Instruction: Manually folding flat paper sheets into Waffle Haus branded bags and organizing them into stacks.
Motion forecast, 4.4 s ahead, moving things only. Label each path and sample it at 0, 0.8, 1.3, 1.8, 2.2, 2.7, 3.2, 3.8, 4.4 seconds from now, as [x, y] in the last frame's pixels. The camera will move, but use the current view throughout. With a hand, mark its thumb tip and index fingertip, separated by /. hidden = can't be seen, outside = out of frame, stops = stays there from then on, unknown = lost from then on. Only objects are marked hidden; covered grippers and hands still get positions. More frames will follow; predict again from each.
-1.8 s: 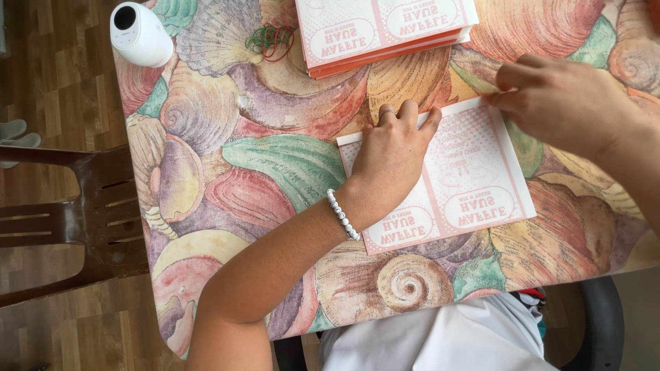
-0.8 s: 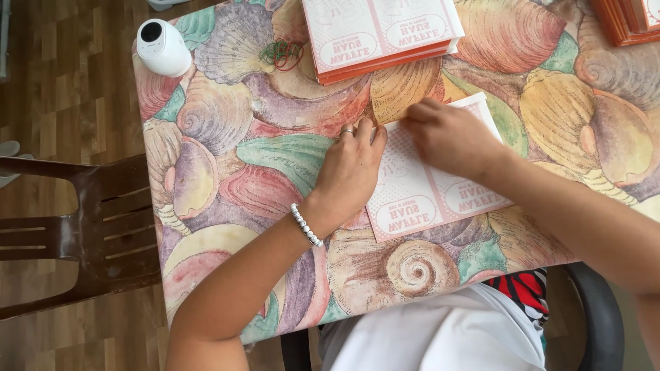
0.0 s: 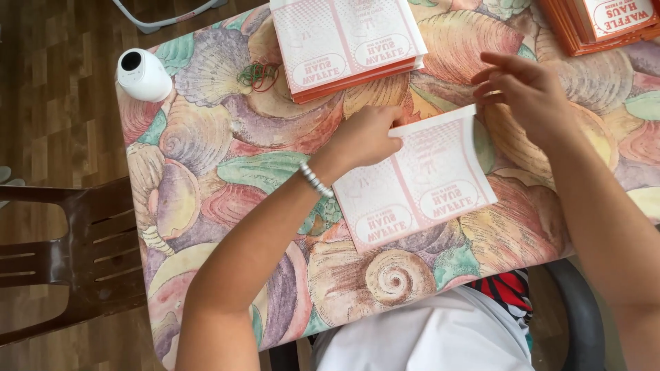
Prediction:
Waffle Haus printed paper bag sheet: [412, 179] [409, 121] [388, 141] [386, 194] [390, 197] stops
left hand: [392, 141]/[399, 139] [353, 133]/[356, 135] [356, 144]/[357, 151] [318, 163]/[312, 151] [333, 179]/[319, 151] stops
right hand: [492, 74]/[479, 59] [473, 70]/outside [335, 63]/[339, 72] [327, 132]/[325, 127] [333, 141]/[329, 135] [330, 142]/[328, 138] [350, 148]/[348, 150] [352, 148]/[362, 154] [349, 149]/[350, 152]

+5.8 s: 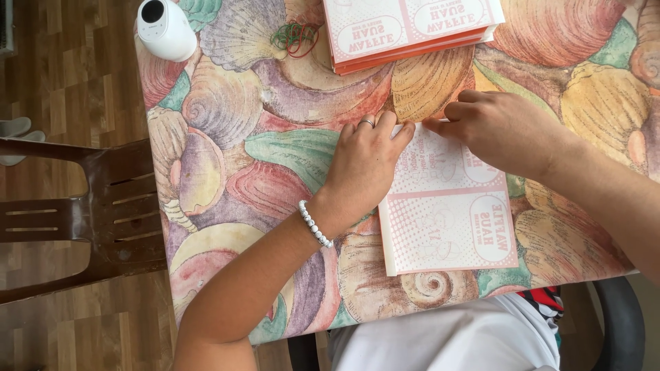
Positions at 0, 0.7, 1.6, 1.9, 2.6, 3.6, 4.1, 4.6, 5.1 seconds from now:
Waffle Haus printed paper bag sheet: [445, 193] [446, 193] [456, 200] [474, 166] [542, 102] [459, 130] [453, 124] [467, 131] [490, 121]
left hand: [388, 142]/[411, 126] [385, 151]/[415, 124] [408, 144]/[409, 131] [429, 110]/[429, 103] [449, 114]/[452, 99] [412, 92]/[409, 71] [408, 84]/[407, 61] [427, 96]/[425, 73] [458, 67]/[459, 47]
right hand: [466, 129]/[427, 123] [516, 133]/[509, 137] [530, 112]/[524, 75] [520, 150]/[509, 103] [574, 95]/[583, 70] [616, 115]/[620, 46] unknown

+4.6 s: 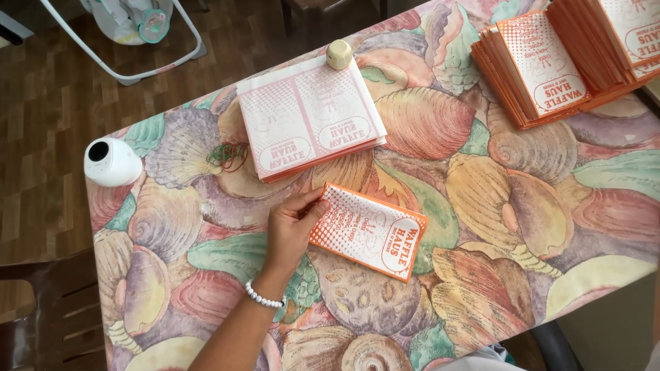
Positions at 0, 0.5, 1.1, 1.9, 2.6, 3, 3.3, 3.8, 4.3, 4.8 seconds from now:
Waffle Haus printed paper bag sheet: [367, 231] [377, 227] [437, 202] [444, 175] [429, 166] [418, 166] [412, 175] [411, 176] [410, 178] [379, 204]
left hand: [330, 206]/[326, 188] [343, 188]/[342, 173] [440, 142]/[456, 103] [433, 152]/[434, 117] [425, 136]/[417, 120] [421, 136]/[409, 94] [423, 139]/[423, 113] [416, 133]/[411, 120] [418, 133]/[416, 116] [384, 147]/[383, 146]

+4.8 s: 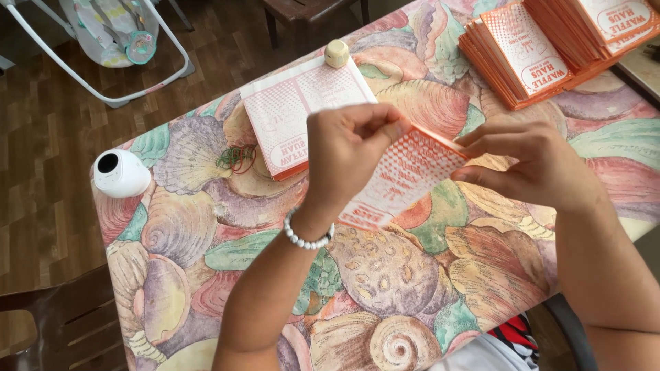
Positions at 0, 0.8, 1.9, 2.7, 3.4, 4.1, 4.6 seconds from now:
Waffle Haus printed paper bag sheet: [404, 175] [447, 230] [428, 187] [426, 188] [424, 187] [418, 187] [415, 188]
left hand: [409, 117]/[407, 117] [397, 182]/[396, 180] [396, 202]/[396, 177] [395, 210]/[393, 171] stops
right hand: [458, 177]/[460, 157] [466, 152]/[471, 146] [412, 220]/[407, 218] [464, 212]/[443, 208] [468, 211]/[453, 205] [451, 154]/[453, 171] [450, 217]/[434, 210]

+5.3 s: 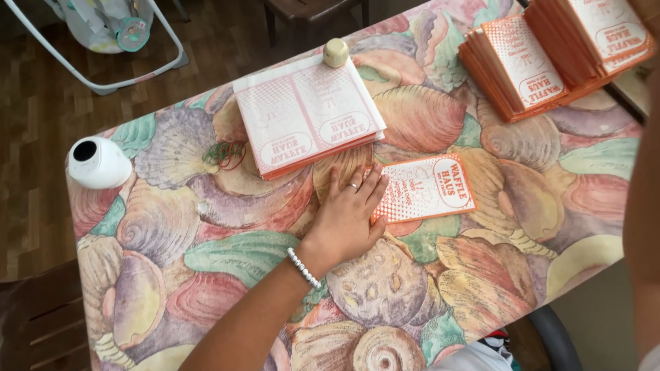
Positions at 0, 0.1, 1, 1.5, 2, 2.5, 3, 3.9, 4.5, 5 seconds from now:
Waffle Haus printed paper bag sheet: [422, 190] [423, 188] [422, 181] [413, 192] [464, 101] [513, 46] stops
left hand: [383, 220]/[385, 178] [385, 220]/[387, 177] [383, 194]/[389, 169] [369, 170]/[377, 164] [320, 141]/[312, 129] [305, 167]/[294, 145] [297, 152]/[297, 151] [286, 147]/[248, 129] [278, 137]/[271, 136] [273, 131]/[240, 126]
right hand: [586, 115]/[571, 97] [624, 93]/[613, 73] unknown

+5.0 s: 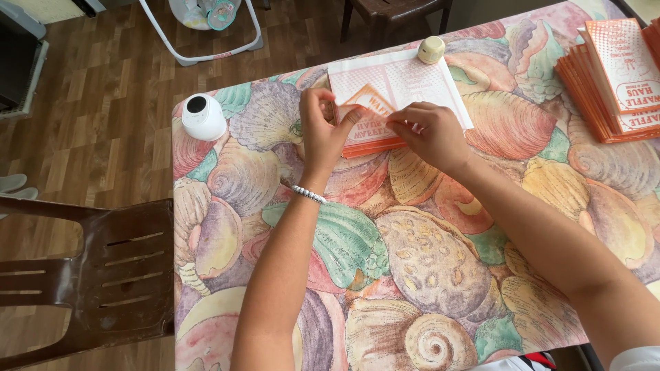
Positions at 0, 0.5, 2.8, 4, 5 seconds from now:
Waffle Haus printed paper sheet: [395, 95] [387, 106] [452, 102] [515, 150] [522, 150]
left hand: [366, 108]/[335, 100] [362, 122]/[354, 121] [378, 94]/[374, 96] [447, 126]/[427, 114] [447, 138]/[447, 139]
right hand: [392, 125]/[389, 121] [385, 144]/[376, 140] outside [543, 159]/[566, 141] [545, 163]/[568, 147]

